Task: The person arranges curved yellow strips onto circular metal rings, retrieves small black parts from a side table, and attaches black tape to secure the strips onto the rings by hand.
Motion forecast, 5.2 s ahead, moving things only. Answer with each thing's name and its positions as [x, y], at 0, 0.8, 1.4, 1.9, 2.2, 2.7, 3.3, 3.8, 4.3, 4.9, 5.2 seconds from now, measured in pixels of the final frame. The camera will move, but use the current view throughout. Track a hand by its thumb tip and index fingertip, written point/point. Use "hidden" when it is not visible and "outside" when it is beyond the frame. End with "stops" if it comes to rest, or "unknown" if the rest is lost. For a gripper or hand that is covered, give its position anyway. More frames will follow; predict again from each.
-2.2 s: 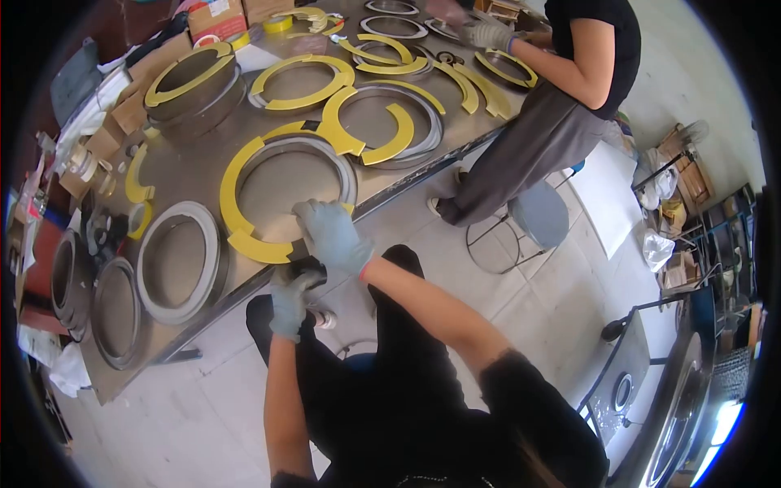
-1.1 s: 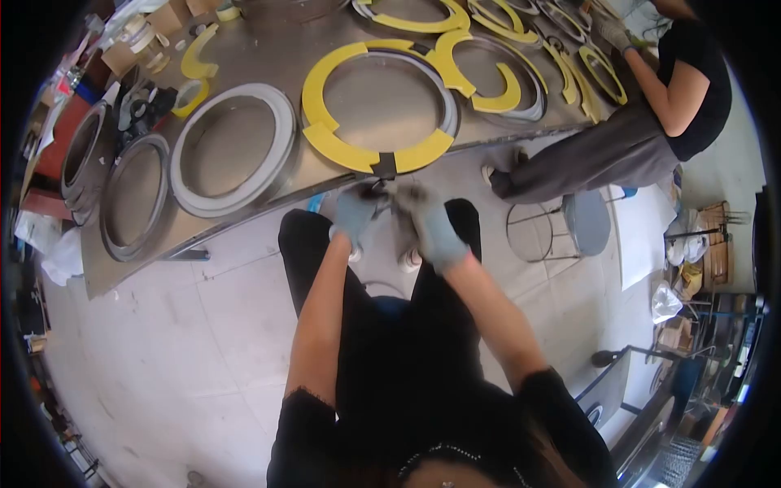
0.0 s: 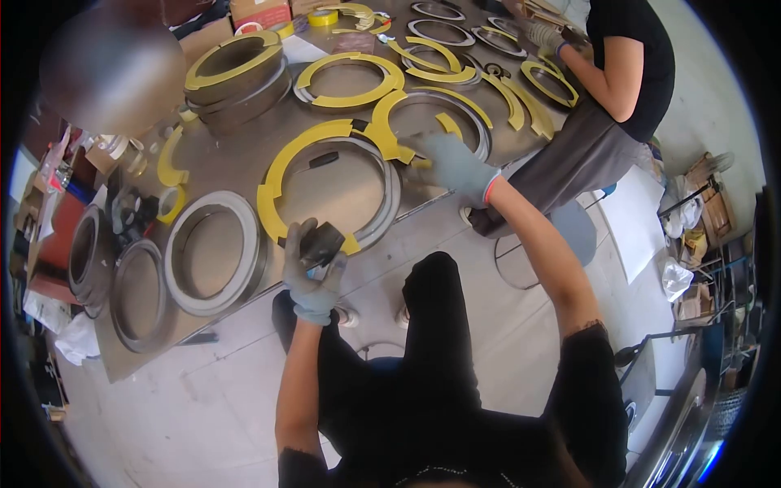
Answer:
black tape roll: [320, 244] [339, 231] [326, 226] [311, 229] [310, 225] [310, 232] [325, 263] [357, 298] [349, 276] [358, 283] [357, 284]
metal ring with taped yellow strips: [330, 189] [330, 189] [332, 190] [339, 200] [334, 203] [329, 206] [317, 216] [317, 216] [318, 213] [330, 211] [336, 213]
curved yellow strip: [381, 127] [385, 148] [392, 163] [399, 177] [396, 180] [391, 181] [375, 192] [375, 192] [377, 189] [388, 187] [396, 191]
left hand: [340, 256]/[294, 223] [354, 244]/[311, 210] [346, 235]/[301, 208] [325, 242]/[285, 209] [324, 234]/[283, 208] [326, 246]/[284, 212] [341, 279]/[282, 237] [372, 307]/[367, 279] [352, 276]/[353, 258] [348, 265]/[344, 252] [348, 266]/[342, 252]
right hand: [411, 167]/[400, 140] [363, 107]/[367, 108] [387, 240]/[364, 211] [386, 260]/[368, 236] [364, 270]/[356, 244] [356, 273]/[349, 246] [334, 268]/[316, 240] [357, 279]/[356, 276] [350, 255]/[344, 223] [371, 274]/[358, 246] [370, 272]/[359, 246]

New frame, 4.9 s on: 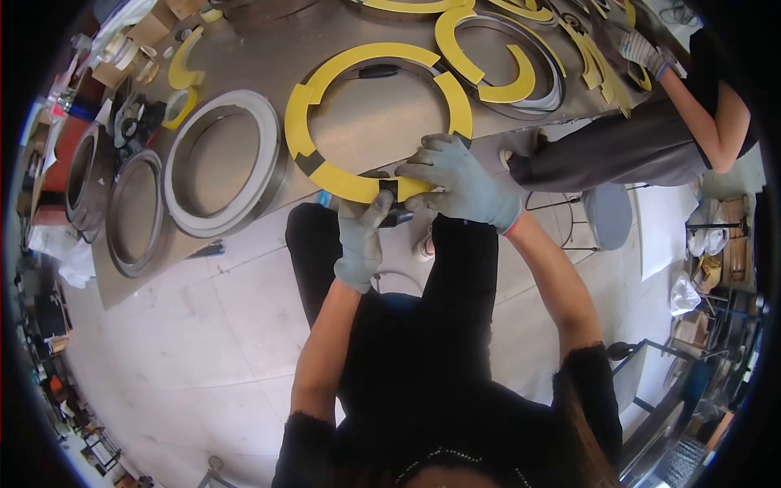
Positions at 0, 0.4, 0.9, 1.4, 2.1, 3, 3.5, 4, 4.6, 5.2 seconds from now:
black tape roll: [393, 215] [392, 216] [397, 231] [389, 230] [396, 167] [384, 183] [397, 217] [397, 217] [395, 211] [390, 199]
black-handled knife: [376, 72] [376, 72] [376, 72] [376, 72] [376, 72] [376, 72] [376, 72] [376, 72] [393, 89] [448, 139]
metal ring with taped yellow strips: [378, 122] [386, 126] [411, 130] [393, 145] [378, 146] [386, 150] [380, 130] [378, 126] stops
curved yellow strip: [460, 107] [469, 114] [489, 120] [472, 122] [459, 113] [471, 131] [463, 114] [460, 108] stops
left hand: [387, 192]/[382, 175] [386, 193]/[381, 175] [396, 198]/[386, 181] [396, 211]/[387, 197] [371, 192]/[365, 183] [362, 195]/[359, 186] [388, 234]/[355, 206] [389, 208]/[367, 179] [402, 230]/[384, 191] [399, 202]/[392, 183]
right hand: [413, 208]/[404, 171] [412, 205]/[406, 172] [409, 237]/[401, 216] [383, 215]/[380, 204] [412, 176]/[396, 190] [401, 170]/[390, 174] [426, 225]/[436, 195] [420, 195]/[414, 164] [399, 117]/[395, 107] [441, 168]/[435, 164]

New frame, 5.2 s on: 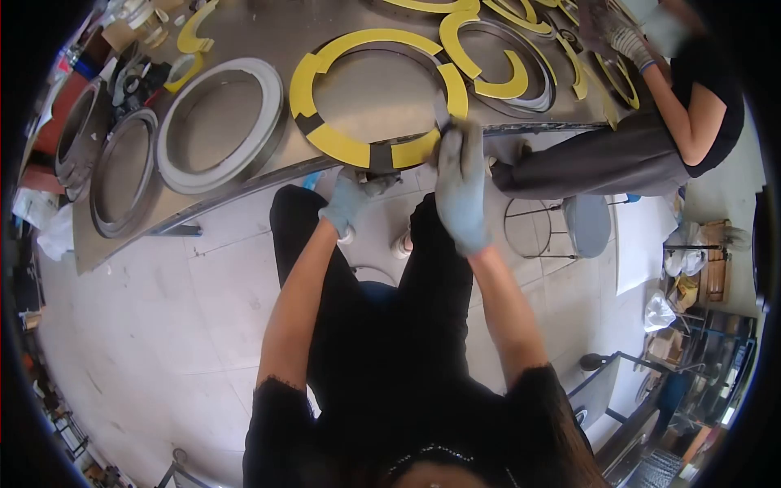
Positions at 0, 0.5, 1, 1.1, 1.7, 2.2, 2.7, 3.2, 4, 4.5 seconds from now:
black tape roll: [378, 181] [377, 212] [352, 223] [337, 218] [394, 128] [392, 128] [390, 123] [379, 123] [349, 107] [360, 124]
black-handled knife: [444, 120] [409, 191] [406, 72] stops
curved yellow strip: [456, 90] [456, 90] [459, 95] [452, 124] hidden hidden hidden hidden hidden hidden
curved yellow strip: [514, 84] [514, 84] [514, 84] [514, 84] [534, 88] [525, 38] [496, 58] [450, 88] [458, 91] [459, 97]
left hand: [388, 184]/[382, 165] [378, 220]/[384, 184] [363, 235]/[350, 189] [352, 230]/[321, 183] [408, 137]/[380, 90] [407, 138]/[379, 94] [405, 136]/[376, 90] [394, 133]/[357, 89] [372, 127]/[336, 82] [377, 143]/[351, 89]
right hand: [438, 139]/[432, 137] [413, 200]/[413, 197] [431, 167]/[421, 141] [390, 173]/[393, 152] [457, 58]/[453, 32] [463, 25]/[460, 21] [510, 8]/outside [461, 69]/[466, 60] [398, 166]/[397, 132] [397, 173]/[392, 141]

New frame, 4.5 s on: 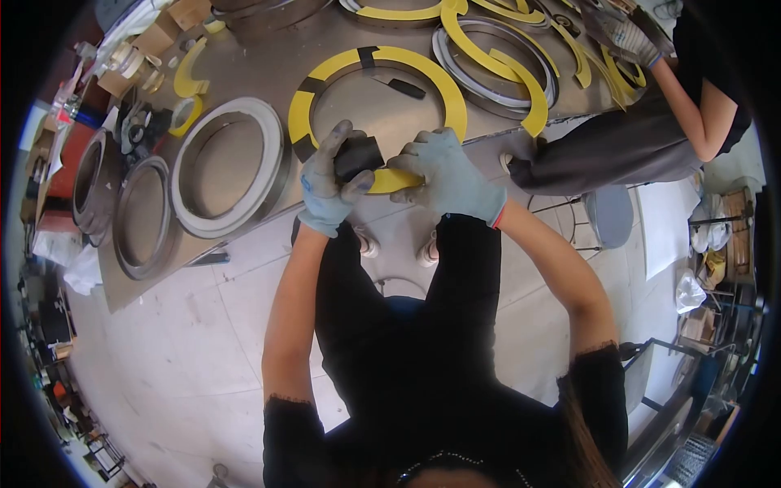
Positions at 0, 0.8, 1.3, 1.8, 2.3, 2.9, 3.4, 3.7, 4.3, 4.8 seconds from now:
black tape roll: [359, 157] [402, 237] [390, 214] [398, 228] [399, 223] [402, 220] [396, 187] [399, 181] [399, 180] [402, 208]
metal ring with taped yellow strips: [377, 120] [369, 121] [372, 119] [385, 131] [390, 137] [399, 146] [382, 155] [378, 145] [384, 149] [378, 125]
curved yellow strip: [455, 112] [449, 126] [448, 108] [464, 122] [469, 153] [479, 166] [467, 155] [460, 133] [468, 157] [456, 134]
left hand: [378, 174]/[343, 124] [414, 240]/[411, 220] [383, 188]/[388, 177] [393, 195]/[378, 177] [400, 196]/[383, 185] [414, 201]/[398, 192] [384, 209]/[366, 202] [380, 201]/[365, 191] [375, 199]/[368, 194] [370, 174]/[359, 171]
right hand: [403, 199]/[394, 168] [404, 212]/[402, 207] [401, 181]/[399, 146] [418, 212]/[409, 179] [412, 249]/[414, 225] [400, 225]/[403, 205] [435, 197]/[424, 197] [412, 201]/[398, 201] [462, 199]/[450, 192] [408, 217]/[406, 204]

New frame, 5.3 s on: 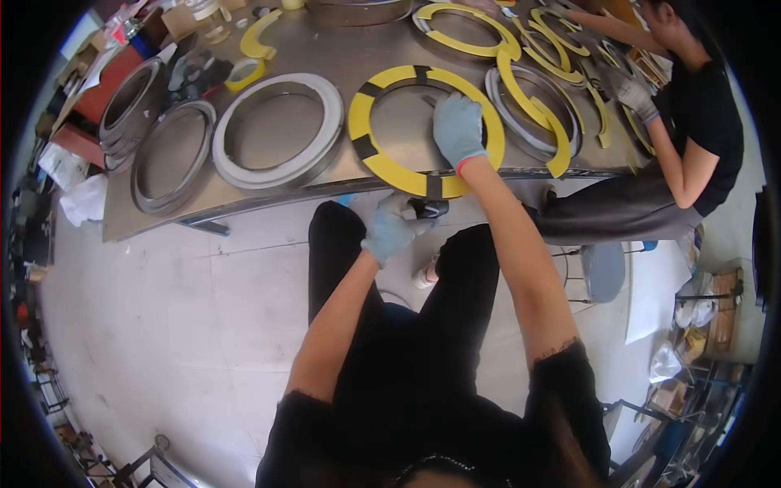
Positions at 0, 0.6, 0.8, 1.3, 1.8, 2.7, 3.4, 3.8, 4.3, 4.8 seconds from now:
black tape roll: [427, 207] [419, 207] [415, 204] [407, 211] [411, 196] [287, 281] [447, 226] [419, 217] [412, 173] [380, 188]
black-handled knife: [434, 105] [441, 227] [445, 205] [504, 188] hidden hidden hidden hidden hidden hidden
metal ring with taped yellow strips: [426, 132] [426, 132] [426, 132] [426, 132] [424, 108] [253, 143] stops
bare metal ring: [535, 110] [535, 110] [535, 110] [535, 110] [535, 110] [534, 110] [497, 119] [474, 122] [463, 124] [463, 124]
curved yellow strip: [494, 144] [494, 144] [494, 144] [494, 144] [478, 122] [314, 146] stops
curved yellow strip: [514, 91] [514, 91] [514, 91] [514, 91] [514, 91] [506, 69] [412, 116] [395, 124] [425, 156] [401, 132]
curved yellow strip: [559, 134] [559, 134] [559, 134] [559, 134] [559, 134] [566, 138] [559, 142] [552, 136] [538, 126] [573, 104]
left hand: [431, 222]/[426, 195] [434, 217]/[428, 193] [426, 217]/[422, 195] [411, 227]/[414, 193] [420, 211]/[420, 154] [293, 298]/[305, 254] [461, 220]/[462, 200] [441, 219]/[441, 184] [423, 186]/[434, 150] [382, 153]/[391, 153]
right hand: [442, 110]/[450, 107] [446, 235]/[440, 238] [445, 214]/[439, 215] [488, 192]/[501, 180] [475, 129]/[493, 117] [503, 86]/[517, 91] [438, 139]/[456, 132] [422, 138]/[440, 136] [517, 123]/[527, 122] [423, 163]/[440, 154]

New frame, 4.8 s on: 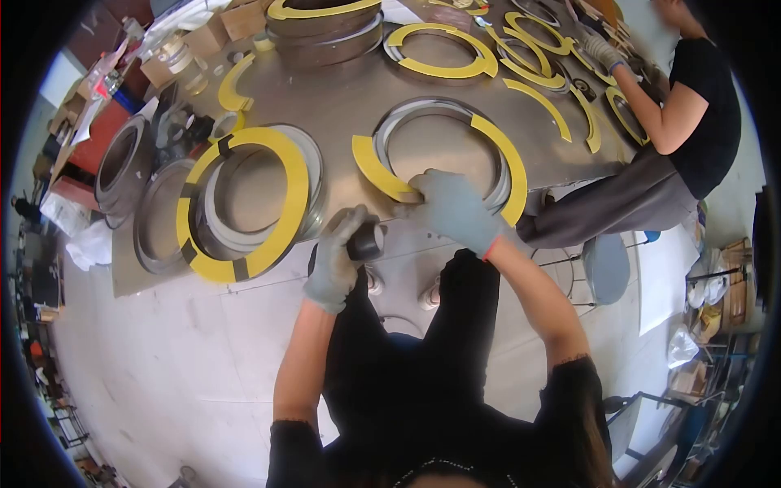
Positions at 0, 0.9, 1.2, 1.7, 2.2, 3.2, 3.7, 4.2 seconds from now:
black tape roll: [364, 240] [401, 229] [387, 228] [350, 214] [359, 202] [370, 195] [356, 204] [354, 217]
black-handled knife: hidden [436, 218] [426, 210] [410, 197] [417, 193] [422, 190] hidden hidden
curved yellow strip: [381, 177] [409, 198] [413, 201] [395, 194] [392, 186] [395, 189] [417, 188] [417, 182]
curved yellow strip: hidden hidden hidden hidden hidden hidden [487, 98] [461, 86]
left hand: [359, 212]/[370, 206] [442, 247]/[432, 215] [421, 253]/[416, 211] [393, 221]/[381, 171] [380, 201]/[375, 171] [397, 205]/[382, 179] [368, 199]/[362, 179] [350, 196]/[351, 184]
right hand: [402, 213]/[419, 199] [386, 186]/[397, 176] [408, 185]/[413, 171] [409, 219]/[400, 177] [404, 222]/[393, 179] [413, 212]/[401, 176] [480, 54]/[472, 40] [391, 131]/[376, 118]

